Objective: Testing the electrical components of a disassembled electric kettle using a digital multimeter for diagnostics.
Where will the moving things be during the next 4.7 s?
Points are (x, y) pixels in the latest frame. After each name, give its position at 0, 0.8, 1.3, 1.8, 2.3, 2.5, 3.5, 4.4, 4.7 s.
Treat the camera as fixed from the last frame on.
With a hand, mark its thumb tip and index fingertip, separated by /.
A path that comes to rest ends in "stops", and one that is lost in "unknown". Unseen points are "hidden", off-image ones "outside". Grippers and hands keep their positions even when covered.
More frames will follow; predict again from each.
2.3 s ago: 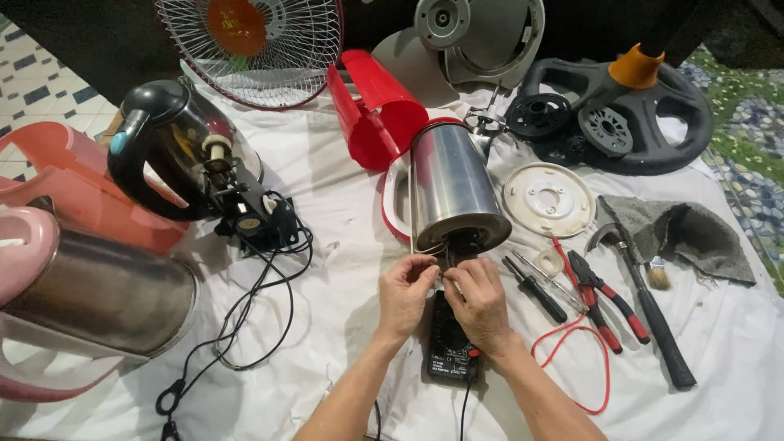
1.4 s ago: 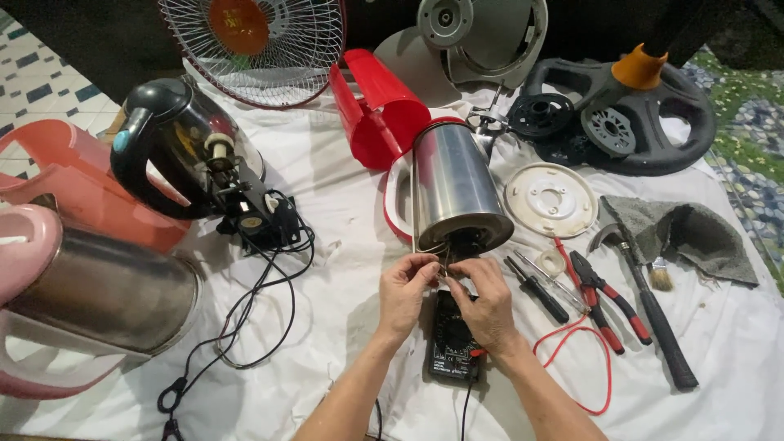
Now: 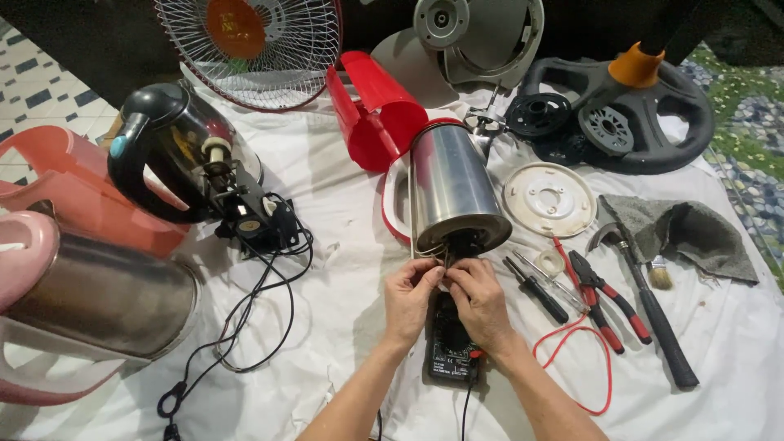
left hand: (441, 265)/(442, 262) (422, 258)/(418, 251) (451, 271)/(447, 267) (436, 263)/(437, 267) (442, 268)/(442, 264) (442, 267)/(442, 264) (448, 270)/(447, 267) stops
right hand: (450, 278)/(445, 276) (456, 274)/(459, 268) (450, 278)/(452, 272) stops

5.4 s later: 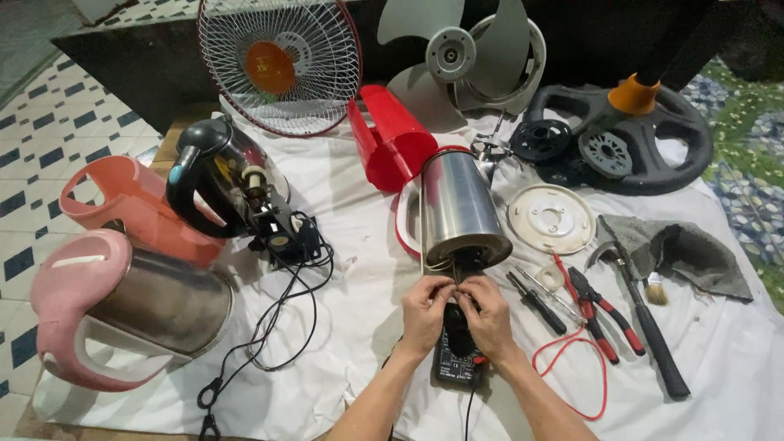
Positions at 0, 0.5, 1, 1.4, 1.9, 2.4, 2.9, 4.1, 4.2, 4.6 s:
thin kettle wires with connectors: (453, 282) (440, 275) (431, 274) (430, 270) (441, 281) (443, 284) (439, 277) stops
left hand: (453, 283)/(454, 281) (430, 277)/(431, 277) (419, 270)/(417, 267) (421, 273)/(419, 265) (444, 281)/(439, 290) (443, 287)/(442, 280) (437, 282)/(436, 276) (432, 279)/(434, 286) stops
right hand: (458, 292)/(457, 290) (455, 287)/(457, 286) (438, 290)/(442, 289) (435, 281)/(433, 278) (449, 292)/(452, 281) (452, 292)/(451, 280) (447, 279)/(445, 279) (442, 294)/(448, 291) (444, 291)/(448, 290) (441, 287)/(443, 287)

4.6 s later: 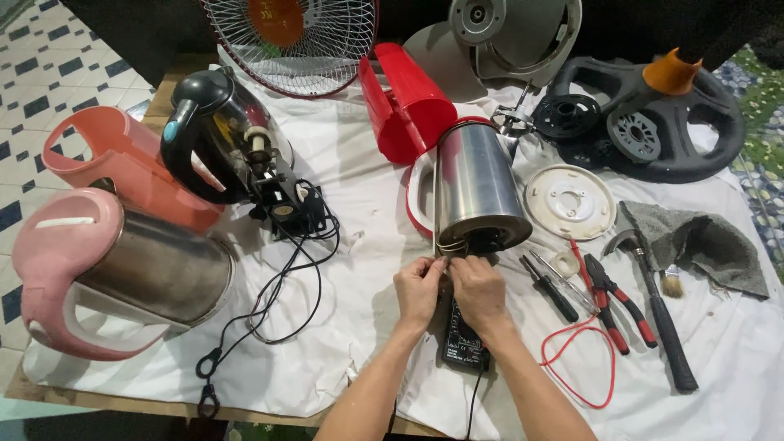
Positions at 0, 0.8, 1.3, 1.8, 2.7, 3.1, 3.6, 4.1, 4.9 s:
left hand: (444, 258)/(445, 271) (438, 255)/(433, 248) (432, 250)/(436, 255) (436, 249)/(435, 249) (450, 264)/(430, 254) (444, 269)/(449, 267) stops
right hand: (451, 267)/(453, 267) (447, 263)/(450, 270) (445, 259)/(445, 259) (456, 267)/(459, 264) (465, 267)/(469, 265) (464, 266)/(460, 256) (463, 266)/(460, 259) (461, 264)/(462, 260) (461, 266)/(462, 266)

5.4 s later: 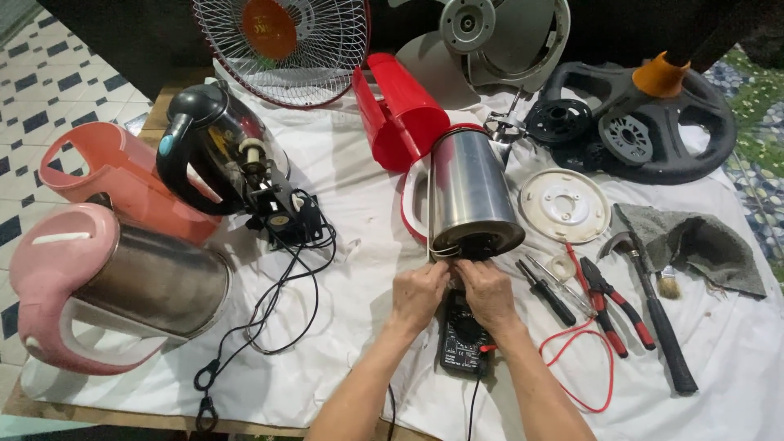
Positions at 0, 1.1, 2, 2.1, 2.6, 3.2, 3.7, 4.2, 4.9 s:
left hand: (450, 275)/(445, 271) (439, 266)/(444, 272) (426, 256)/(427, 254) (427, 257)/(429, 257) (422, 255)/(430, 263) (438, 264)/(427, 252) (434, 265)/(425, 250) (440, 266)/(422, 243) (443, 270)/(423, 236)
right hand: (456, 268)/(458, 266) (453, 269)/(455, 270) (446, 267)/(450, 270) (446, 267)/(451, 269) (445, 269)/(448, 265) (474, 266)/(472, 264) (550, 255)/(548, 249) (557, 287)/(557, 284) (544, 294)/(553, 284)

